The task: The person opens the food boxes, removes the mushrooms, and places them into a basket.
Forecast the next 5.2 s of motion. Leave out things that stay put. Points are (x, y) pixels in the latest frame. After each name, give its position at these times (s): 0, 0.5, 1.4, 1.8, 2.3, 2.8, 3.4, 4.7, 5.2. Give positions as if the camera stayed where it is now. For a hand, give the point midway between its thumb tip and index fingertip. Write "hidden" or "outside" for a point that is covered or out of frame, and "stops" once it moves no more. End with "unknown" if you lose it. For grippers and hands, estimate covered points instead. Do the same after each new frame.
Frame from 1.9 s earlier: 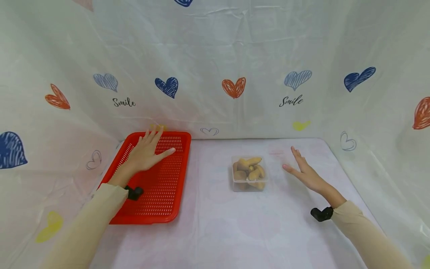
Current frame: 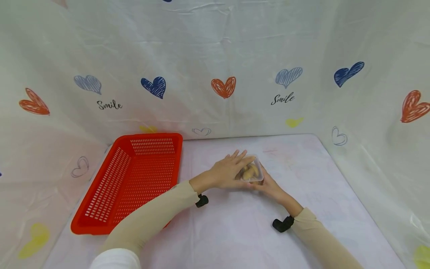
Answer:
clear plastic hinged box lid: (248, 168) (244, 167) (243, 168) (243, 167) (242, 165) (242, 158) (242, 146) (239, 143) (237, 145)
left hand: (252, 171) (253, 175) (254, 178) (254, 178) (253, 174) (252, 160) (238, 140) (224, 136) (221, 142)

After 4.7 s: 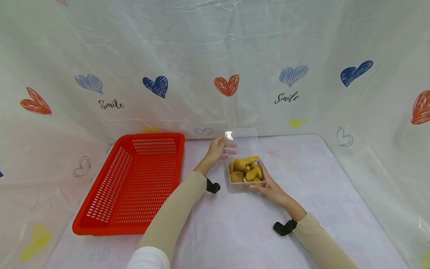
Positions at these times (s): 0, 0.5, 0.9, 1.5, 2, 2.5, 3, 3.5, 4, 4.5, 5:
yellow mushroom with brownish cap: (245, 162) (245, 162) (245, 162) (245, 162) (245, 162) (245, 162) (246, 162) (246, 162) (246, 162) (247, 160) (241, 152)
left hand: (227, 136) (224, 142) (224, 142) (220, 135) (234, 137) (249, 155) (248, 163) (249, 163) (248, 163) (249, 161) (243, 153)

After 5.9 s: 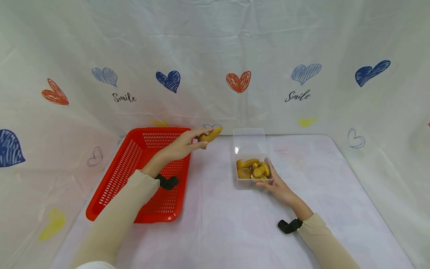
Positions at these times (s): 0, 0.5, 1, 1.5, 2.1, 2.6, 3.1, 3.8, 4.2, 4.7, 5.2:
yellow mushroom with brownish cap: (210, 136) (182, 137) (168, 145) (170, 155) (171, 158) (177, 164) stops
left hand: (209, 137) (179, 137) (164, 146) (167, 156) (168, 157) (166, 150) (186, 136) (241, 155) (255, 166) (260, 172) (258, 173)

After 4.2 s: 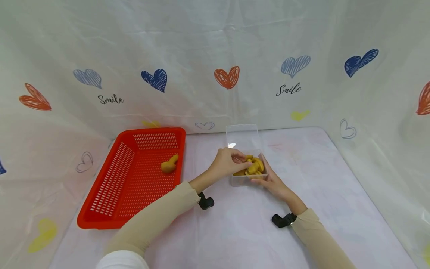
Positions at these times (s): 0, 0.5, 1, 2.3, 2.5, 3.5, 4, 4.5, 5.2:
yellow mushroom with long stem: (255, 167) (255, 166) (255, 166) (250, 154) (244, 152) (181, 134) (158, 138) (157, 149) (158, 155)
left hand: (248, 163) (253, 168) (252, 170) (243, 155) (234, 153) (166, 137) (145, 141) (144, 152) (146, 159)

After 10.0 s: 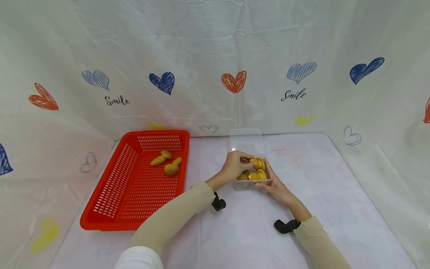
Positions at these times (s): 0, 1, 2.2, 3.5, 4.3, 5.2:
yellow mushroom with thick stem: (257, 164) (257, 161) (240, 141) (163, 142) (159, 156) (158, 163)
left hand: (254, 162) (251, 160) (228, 139) (149, 142) (144, 157) (144, 167)

